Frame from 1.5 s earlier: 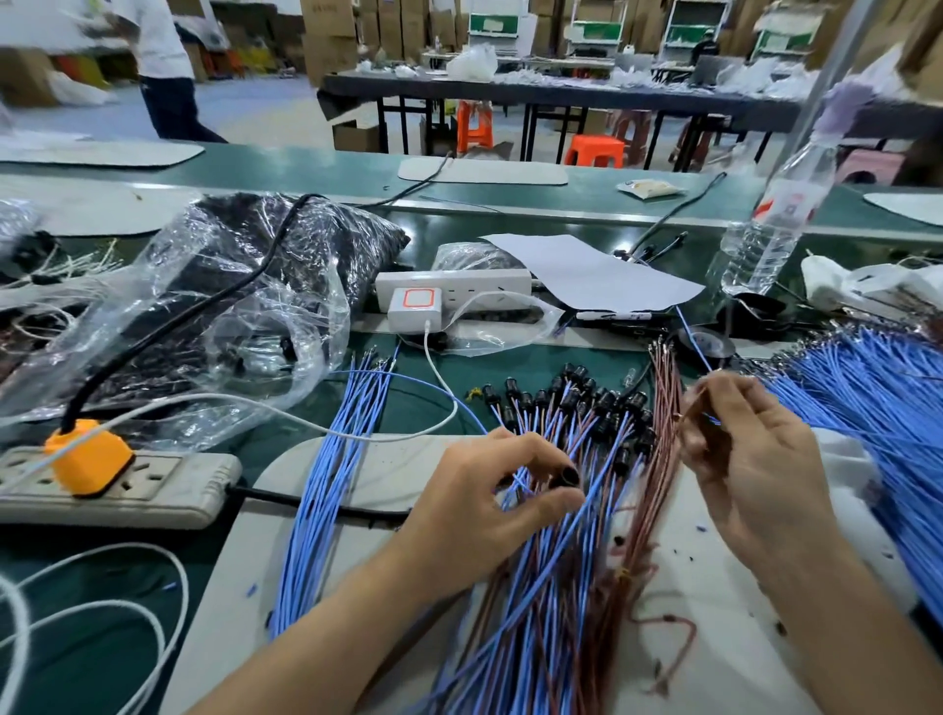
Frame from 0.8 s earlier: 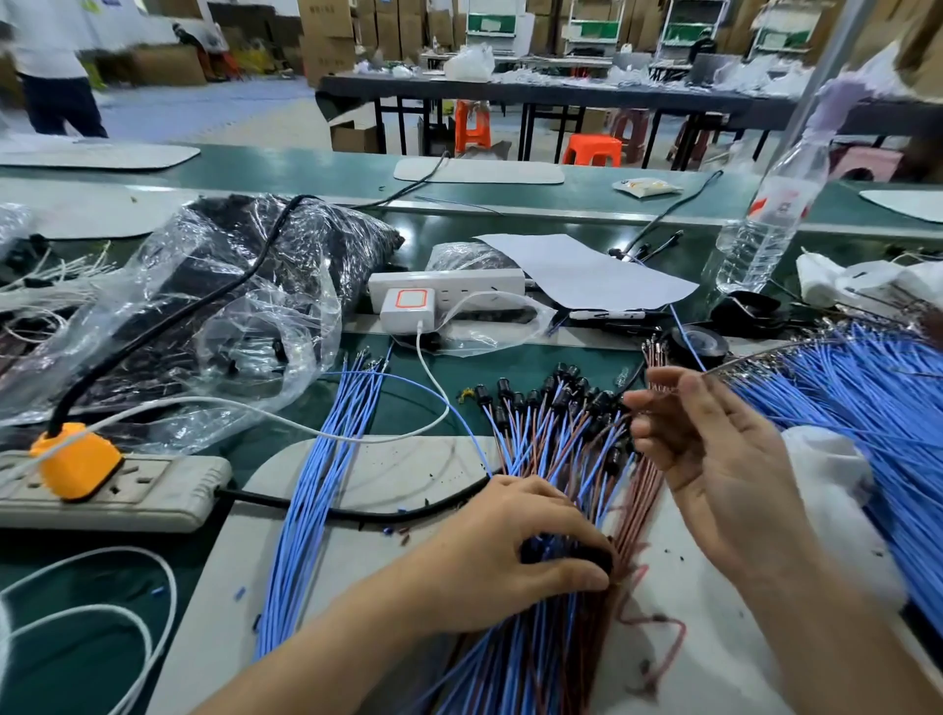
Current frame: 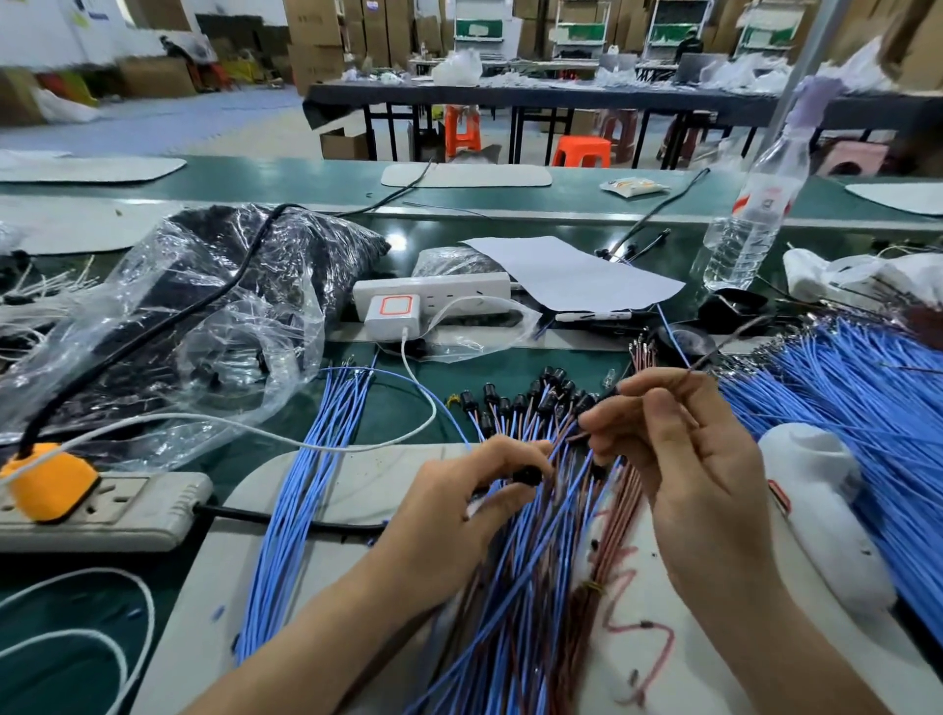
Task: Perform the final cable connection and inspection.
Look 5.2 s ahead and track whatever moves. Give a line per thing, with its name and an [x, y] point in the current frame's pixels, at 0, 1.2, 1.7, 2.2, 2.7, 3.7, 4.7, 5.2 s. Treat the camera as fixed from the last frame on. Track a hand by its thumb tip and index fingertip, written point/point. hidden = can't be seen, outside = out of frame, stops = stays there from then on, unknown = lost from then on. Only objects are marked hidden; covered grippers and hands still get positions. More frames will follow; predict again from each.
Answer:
black socket with blue lead: [526, 476] [528, 486] [520, 479] [522, 478] [518, 475] [522, 472] [485, 434] [461, 423]
single brown wire: [687, 370] [640, 398] [649, 394] [662, 398] [659, 406] [616, 395] [496, 479] [493, 521]
left hand: [534, 485]/[552, 465] [536, 490]/[548, 464] [535, 487]/[539, 463] [537, 488]/[540, 463] [533, 487]/[534, 463] [525, 480]/[548, 441] [503, 456]/[494, 431] [457, 419]/[462, 402]
right hand: [653, 384]/[620, 397] [573, 427]/[551, 439] [574, 433]/[550, 437] [568, 439]/[556, 441] [571, 438]/[561, 446] [570, 433]/[546, 458] [505, 492]/[511, 493] [484, 572]/[488, 611]

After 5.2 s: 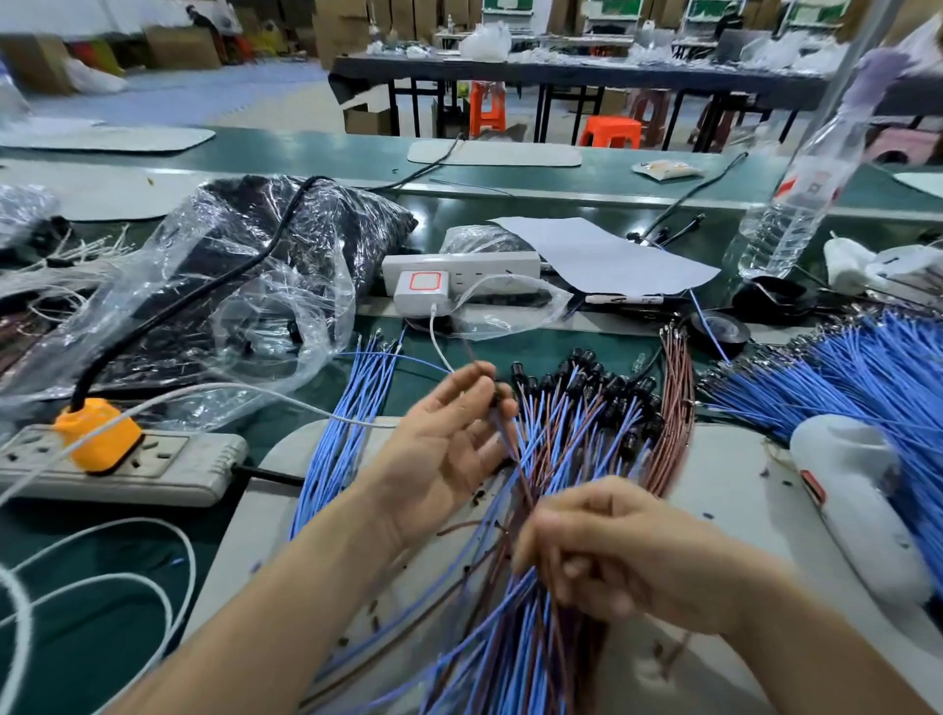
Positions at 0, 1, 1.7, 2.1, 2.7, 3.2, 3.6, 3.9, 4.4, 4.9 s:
black socket with blue lead: [497, 397] [570, 446] [569, 442] [567, 447] [559, 436] [569, 452] [569, 451] [561, 449] [512, 392] [497, 379]
single brown wire: [528, 494] [599, 527] hidden hidden [592, 596] [604, 605] [609, 612] [626, 620] [617, 578] [579, 525]
left hand: [492, 392]/[498, 376] [583, 457]/[584, 418] [578, 452]/[581, 414] [579, 458]/[583, 421] [558, 448]/[566, 413] [562, 455]/[572, 423] [565, 457]/[575, 422] [556, 454]/[560, 424] [526, 395]/[517, 386] [511, 386]/[510, 374]
right hand: [520, 541]/[522, 579] [549, 460]/[561, 444] [556, 458]/[553, 432] [555, 459]/[540, 441] [550, 458]/[539, 435] [563, 458]/[547, 439] [559, 452]/[548, 437] [543, 452]/[539, 447] [541, 424]/[516, 416] [478, 298]/[479, 292]

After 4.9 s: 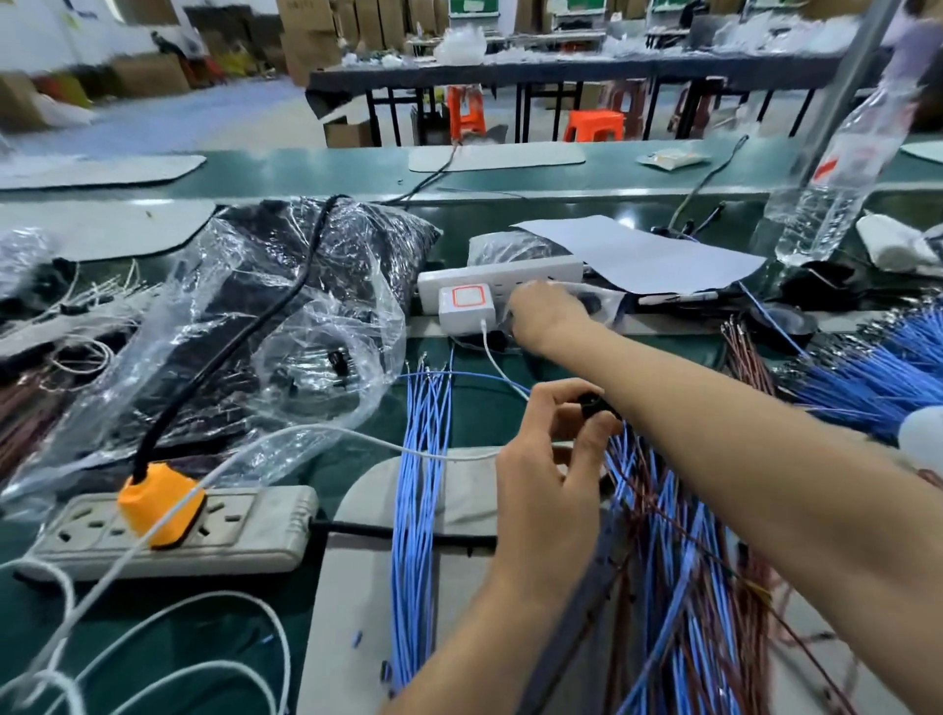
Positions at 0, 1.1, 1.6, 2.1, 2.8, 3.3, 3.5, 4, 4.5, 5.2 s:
black socket with blue lead: [592, 404] [584, 403] [582, 402] [645, 437] [701, 477] [696, 480] [697, 476] [697, 485] [687, 468] [698, 480]
single brown wire: [722, 563] [698, 550] [699, 546] [776, 603] [822, 623] [760, 582] [760, 579] [775, 592] [791, 606] hidden
left hand: [608, 410]/[609, 398] [608, 407]/[601, 399] [603, 409]/[601, 399] [671, 457]/[669, 431] [720, 488]/[717, 451] [714, 492]/[711, 464] [707, 489]/[710, 461] [712, 498]/[713, 466] [698, 478]/[686, 425] [668, 485]/[679, 487]
right hand: [520, 311]/[518, 304] [558, 309]/[543, 297] [560, 306]/[542, 298] [620, 370]/[615, 350] [685, 494]/[687, 466] [692, 483]/[688, 466] [688, 486]/[672, 469] [672, 493]/[663, 488] [678, 491]/[687, 448] [694, 487]/[699, 458]

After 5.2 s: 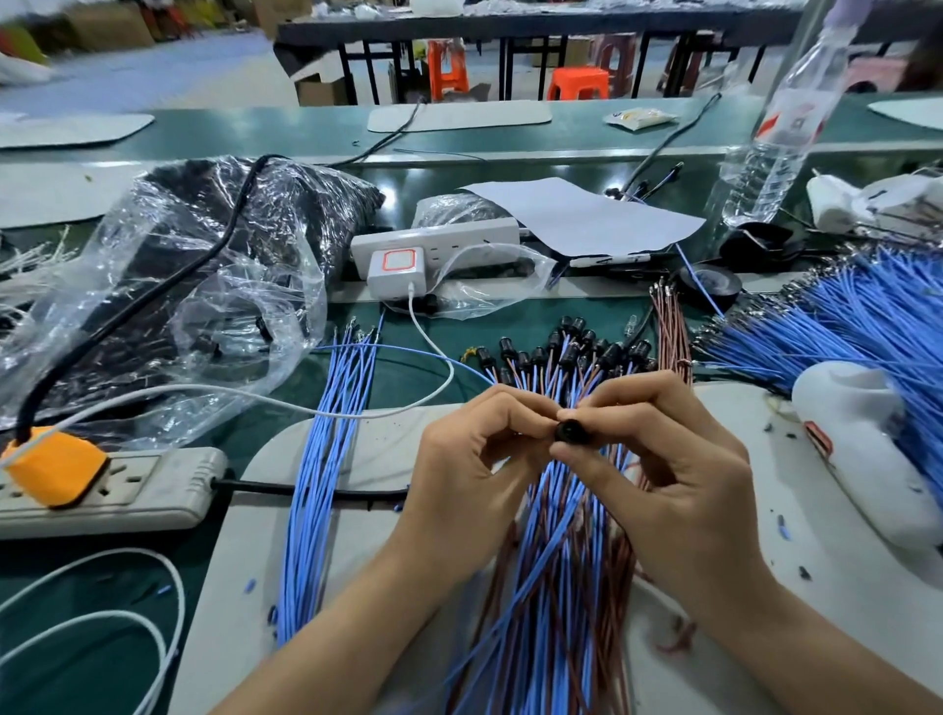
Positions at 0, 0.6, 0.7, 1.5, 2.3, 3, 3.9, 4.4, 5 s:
black socket with blue lead: [570, 431] [575, 426] [577, 419] [559, 428] [571, 439] [580, 474] [584, 451] [583, 443] [660, 354]
single brown wire: hidden hidden hidden [656, 559] [671, 572] [587, 606] [566, 582] [561, 526] [556, 457]
small metal contact: hidden hidden hidden [581, 422] [582, 420] hidden [601, 447] [599, 441] hidden
left hand: [553, 438]/[552, 437] [572, 430]/[563, 386] [575, 432]/[566, 362] [579, 433]/[589, 379] [585, 455]/[582, 423] [592, 485]/[587, 498] [588, 459]/[595, 445] [584, 445]/[612, 420] [579, 451]/[590, 350]
right hand: [561, 437]/[568, 409] [563, 441]/[574, 403] [563, 438]/[575, 398] [589, 421]/[596, 407] [592, 422]/[574, 418] [585, 456]/[585, 472] [621, 418]/[586, 422] [621, 448]/[539, 448] [696, 352]/[632, 360]

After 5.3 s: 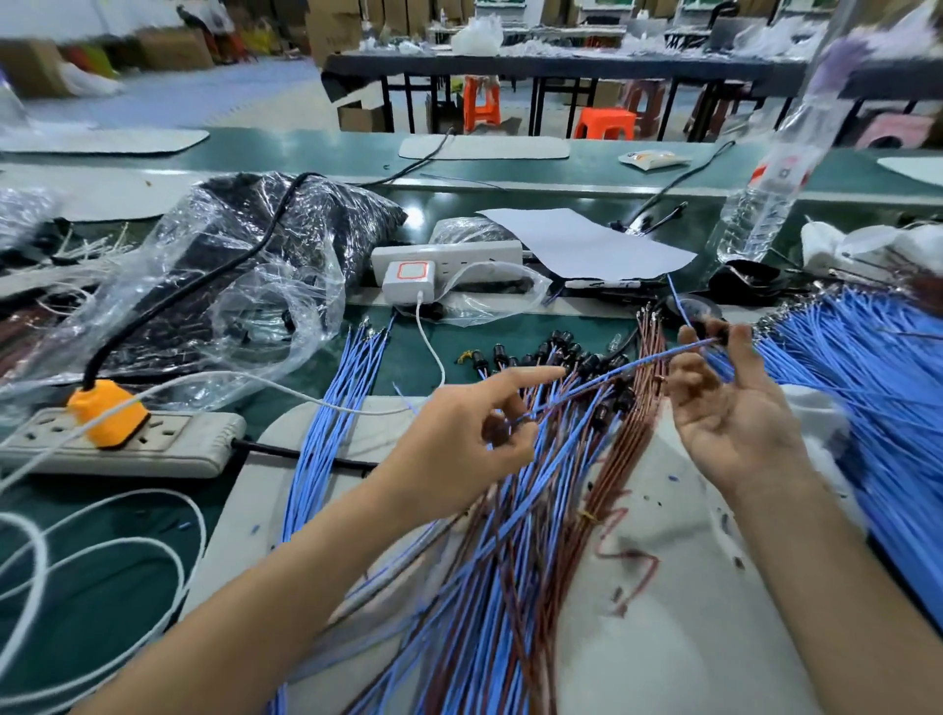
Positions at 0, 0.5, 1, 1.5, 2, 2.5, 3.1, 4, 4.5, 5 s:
black socket with blue lead: [718, 336] [682, 347] [600, 369] hidden hidden hidden hidden hidden hidden hidden
single brown wire: [538, 413] [507, 500] [438, 501] [434, 515] [434, 515] hidden hidden hidden hidden hidden
single blue wire: hidden hidden hidden [345, 441] [400, 375] [500, 448] [533, 452] [572, 410] [587, 405] [630, 387]
left hand: [533, 422]/[570, 364] [451, 494]/[472, 454] [335, 424]/[349, 410] [340, 418]/[359, 412] [367, 402]/[390, 433] [463, 462]/[462, 469] [463, 517]/[396, 547] [260, 359]/[255, 309] [229, 333]/[224, 315] [280, 338]/[240, 359]
right hand: [734, 323]/[699, 328] [696, 335]/[679, 323] [599, 382]/[614, 342] [593, 385]/[582, 368] [549, 416]/[533, 429] [509, 440]/[491, 448] [621, 367]/[616, 384] [649, 369]/[622, 367] [645, 366]/[615, 364] [626, 372]/[604, 374]

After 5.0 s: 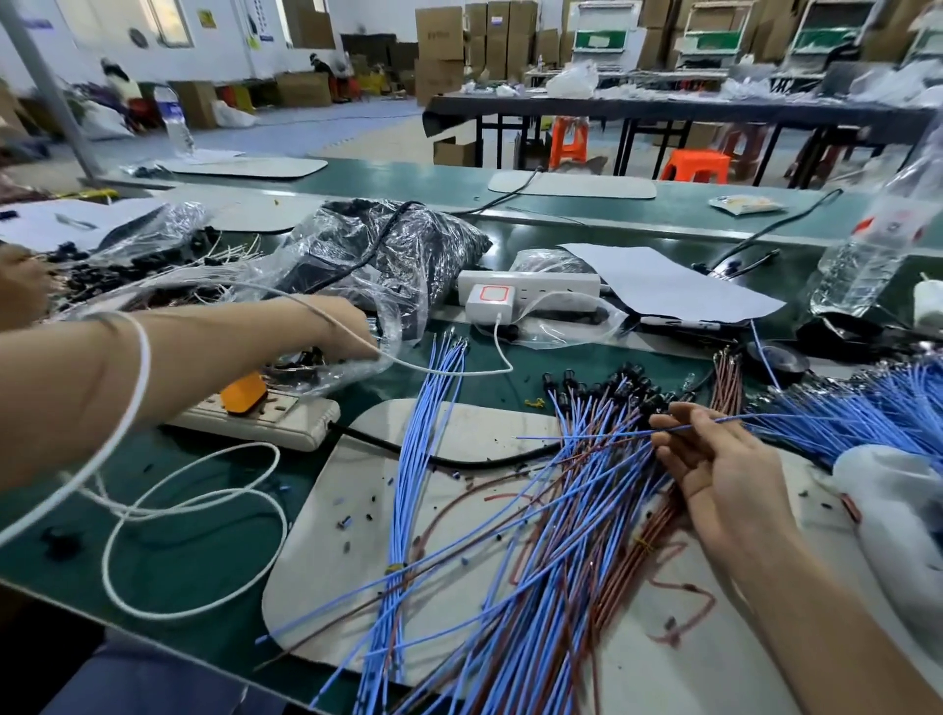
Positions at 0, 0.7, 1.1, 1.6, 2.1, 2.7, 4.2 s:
single blue wire: [700, 423] [773, 410] [787, 404] [761, 389] [770, 439] [775, 441] [782, 446]
black plastic socket: hidden [604, 410] [595, 415] [592, 417] [596, 426] [596, 432] [605, 436]
left hand: [375, 340]/[341, 353] [608, 406]/[617, 406] [607, 423]/[616, 418] [599, 432]/[612, 408] [613, 440]/[623, 418] [609, 445]/[620, 424] [612, 439]/[612, 424]
right hand: [697, 408]/[674, 407] [751, 394]/[725, 386] [660, 417]/[644, 412] [706, 390]/[680, 387] [682, 393]/[651, 390] [680, 397]/[654, 394] [661, 399]/[632, 410]

